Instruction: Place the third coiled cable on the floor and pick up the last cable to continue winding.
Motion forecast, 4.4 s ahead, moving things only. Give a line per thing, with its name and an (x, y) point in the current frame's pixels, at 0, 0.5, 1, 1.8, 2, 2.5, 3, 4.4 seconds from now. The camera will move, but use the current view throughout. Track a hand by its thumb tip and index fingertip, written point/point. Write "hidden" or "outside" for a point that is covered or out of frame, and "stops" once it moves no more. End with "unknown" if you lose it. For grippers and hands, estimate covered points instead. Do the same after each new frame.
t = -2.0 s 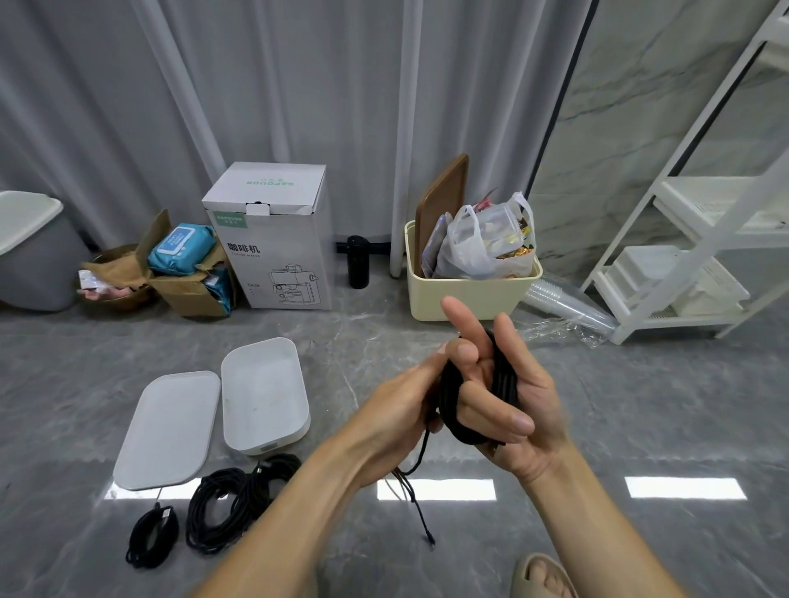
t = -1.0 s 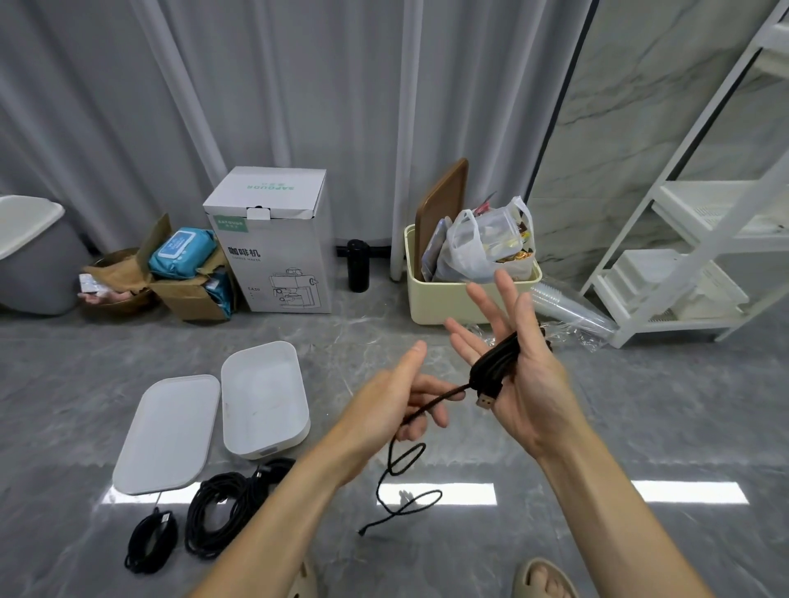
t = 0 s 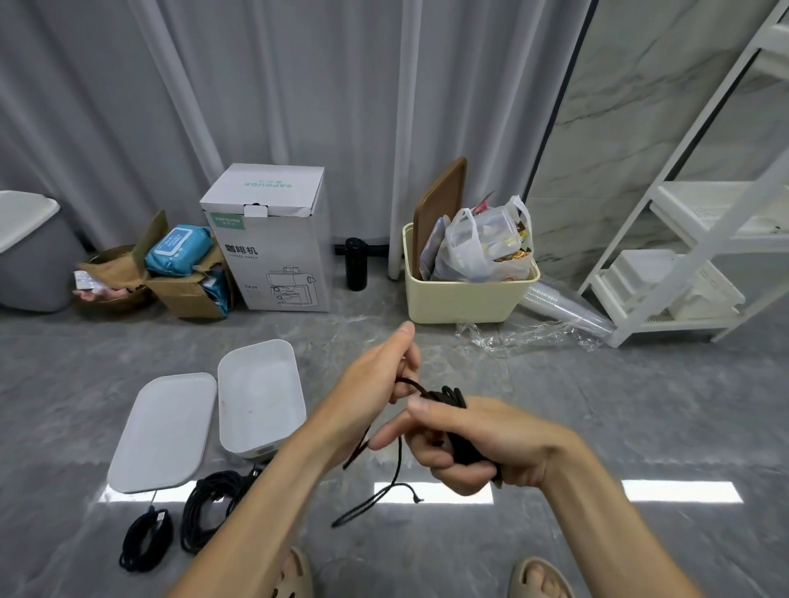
black USB cable: (456, 429) (461, 401) (482, 382) (501, 372) (479, 386) (480, 381) (493, 366) (447, 406)
left hand: (415, 322)/(421, 367) (421, 373)/(457, 357) (409, 406)/(420, 382) (400, 369)/(393, 355) (426, 377)/(422, 331) (431, 371)/(473, 373) (417, 337)/(462, 415) (429, 332)/(472, 371)
right hand: (401, 397)/(368, 444) (437, 376)/(391, 348) (459, 345)/(426, 304) (489, 316)/(461, 277) (464, 322)/(423, 297) (495, 300)/(451, 274) (475, 309)/(465, 283) (427, 367)/(368, 377)

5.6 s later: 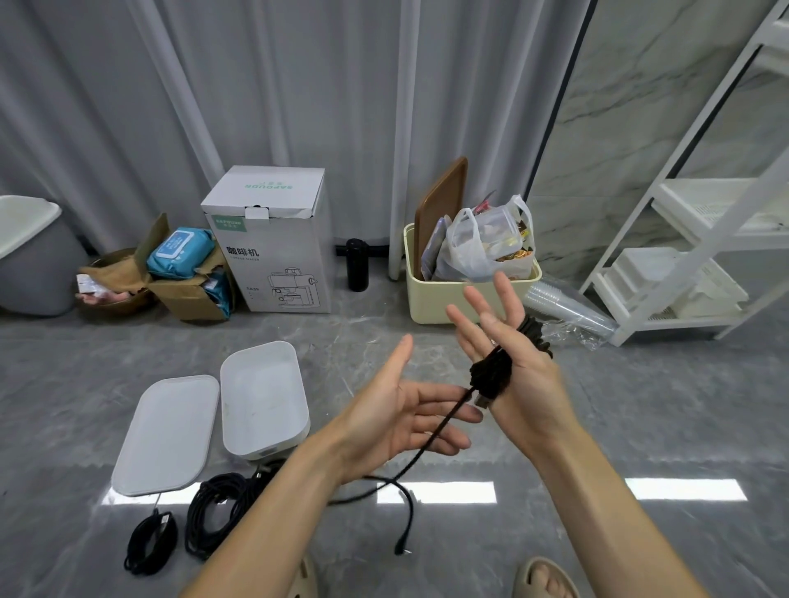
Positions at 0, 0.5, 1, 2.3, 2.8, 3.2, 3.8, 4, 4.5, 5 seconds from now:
black USB cable: (499, 365) (478, 382) (444, 413) (491, 369) (507, 365) (461, 406) (442, 436) (440, 429) (411, 404) (416, 396)
left hand: (413, 337)/(472, 398) (407, 328)/(431, 388) (411, 327)/(410, 371) (427, 343)/(478, 375) (406, 336)/(448, 398) (423, 355)/(414, 409) (411, 446)/(463, 388) (425, 426)/(445, 401) (418, 384)/(394, 384) (421, 374)/(408, 377)
right hand: (481, 315)/(491, 270) (429, 363)/(423, 391) (386, 398)/(384, 455) (514, 305)/(482, 277) (489, 311)/(491, 283) (416, 363)/(414, 417) (424, 351)/(433, 460) (429, 350)/(445, 437) (397, 381)/(400, 396) (421, 350)/(418, 385)

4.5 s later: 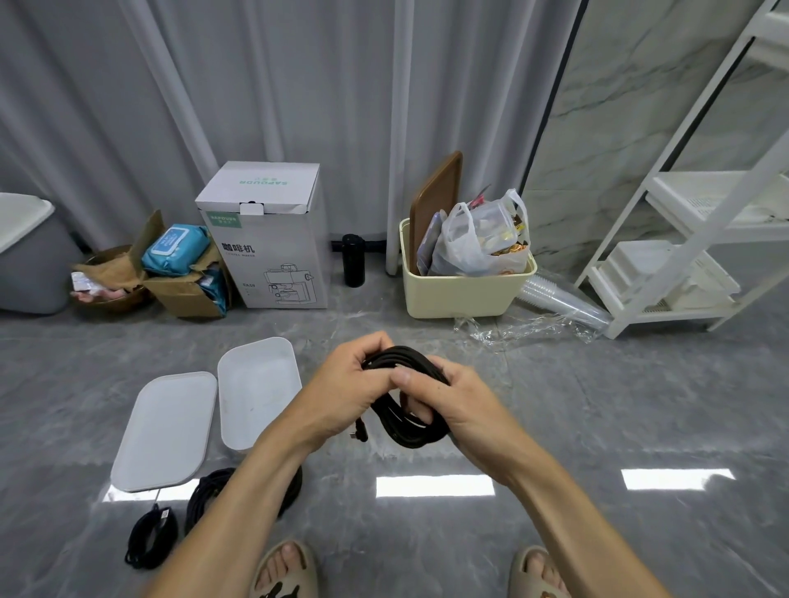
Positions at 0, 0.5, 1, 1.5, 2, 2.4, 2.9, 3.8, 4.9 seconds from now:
black USB cable: (406, 396) (410, 388) (412, 418) (407, 415) (414, 419) (413, 415) (416, 401) (429, 388) (445, 391)
left hand: (412, 377)/(389, 377) (415, 367)/(403, 370) (383, 356)/(387, 329) (386, 352)/(417, 353) (408, 422)/(434, 370) (401, 409)/(420, 383) (402, 395)/(419, 390) (441, 391)/(449, 392) (413, 356)/(404, 386)
right hand: (391, 374)/(395, 389) (414, 343)/(412, 378) (390, 377)/(415, 405) (407, 355)/(414, 404) (419, 355)/(404, 408) (404, 357)/(409, 403) (411, 346)/(421, 384) (429, 338)/(437, 379) (453, 333)/(450, 372)

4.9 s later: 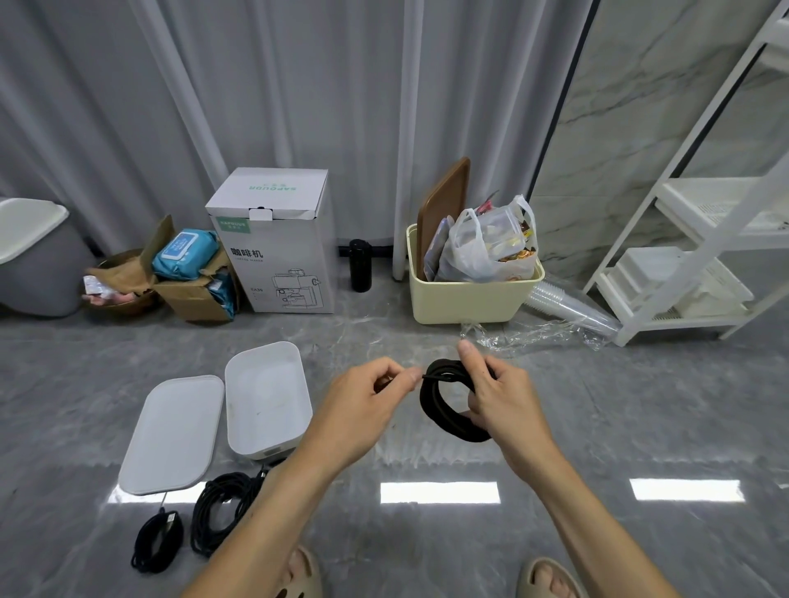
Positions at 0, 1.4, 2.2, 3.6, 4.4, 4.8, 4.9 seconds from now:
black USB cable: (454, 399) (415, 374) (428, 372) (424, 383) (426, 377) (420, 367) (419, 368)
left hand: (421, 364)/(412, 394) (355, 319)/(374, 340) (373, 330)/(367, 355) (410, 370)/(416, 376) (407, 348)/(393, 346) (416, 355)/(417, 394) (415, 361)/(420, 387)
right hand: (461, 341)/(458, 380) (448, 353)/(410, 369) (459, 345)/(434, 356) (417, 367)/(406, 359) (421, 364)/(409, 358) (413, 363)/(414, 347) (410, 367)/(410, 350)

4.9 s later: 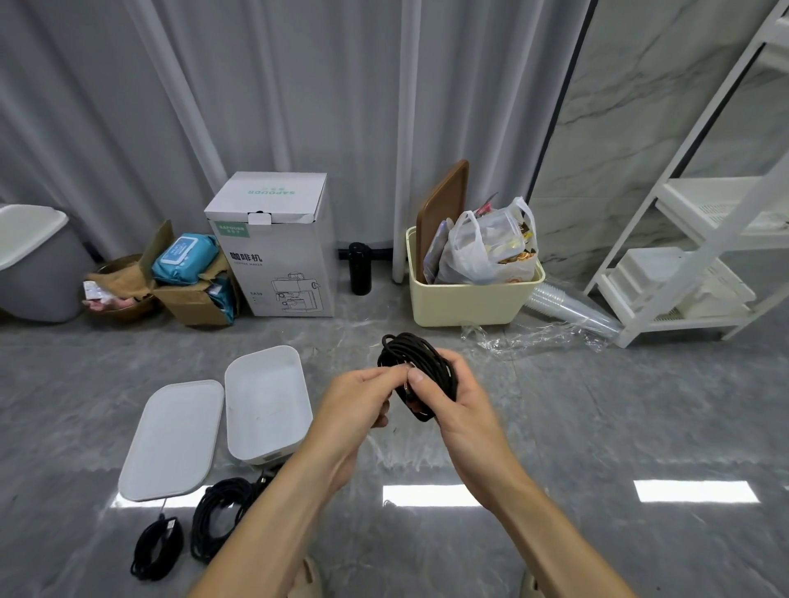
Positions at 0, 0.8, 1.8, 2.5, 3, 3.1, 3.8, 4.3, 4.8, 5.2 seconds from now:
black USB cable: (418, 374) (453, 409) (430, 404) (418, 400) (417, 394) (417, 391) (418, 392) (421, 404) (428, 404) (420, 421)
left hand: (414, 366)/(420, 393) (435, 392)/(425, 409) (424, 369)/(427, 344) (423, 351)/(425, 362) (433, 348)/(415, 331) (439, 355)/(412, 332) (431, 359)/(429, 343) (404, 353)/(424, 337) (411, 356)/(436, 353) (401, 344)/(419, 330)
right hand: (409, 372)/(409, 355) (462, 355)/(455, 384) (439, 361)/(418, 382) (437, 363)/(408, 389) (442, 363)/(436, 391) (444, 360)/(432, 386) (435, 380)/(421, 349) (433, 379)/(415, 356) (444, 368)/(419, 359) (414, 406)/(405, 376)

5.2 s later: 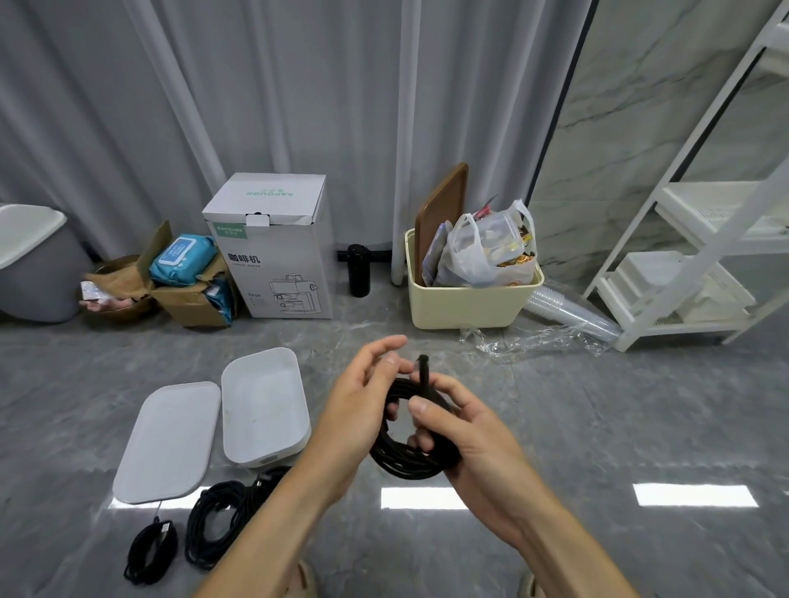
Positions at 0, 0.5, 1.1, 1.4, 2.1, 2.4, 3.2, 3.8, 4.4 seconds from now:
black USB cable: (414, 428) (415, 422) (431, 409) (425, 409) (433, 411) (427, 407) (411, 426) (431, 432) (431, 423)
left hand: (396, 350)/(414, 335) (401, 359)/(411, 349) (423, 377)/(424, 354) (401, 385)/(411, 366) (412, 385)/(421, 377) (413, 363)/(420, 342) (391, 365)/(410, 404) (421, 369)/(442, 398) (435, 359)/(448, 389)
right hand: (409, 413)/(400, 382) (404, 401)/(406, 370) (430, 383)/(422, 364) (424, 385)/(426, 360) (432, 387)/(432, 363) (421, 384)/(421, 360) (420, 367)/(400, 397) (444, 355)/(439, 388) (442, 372)/(430, 363)

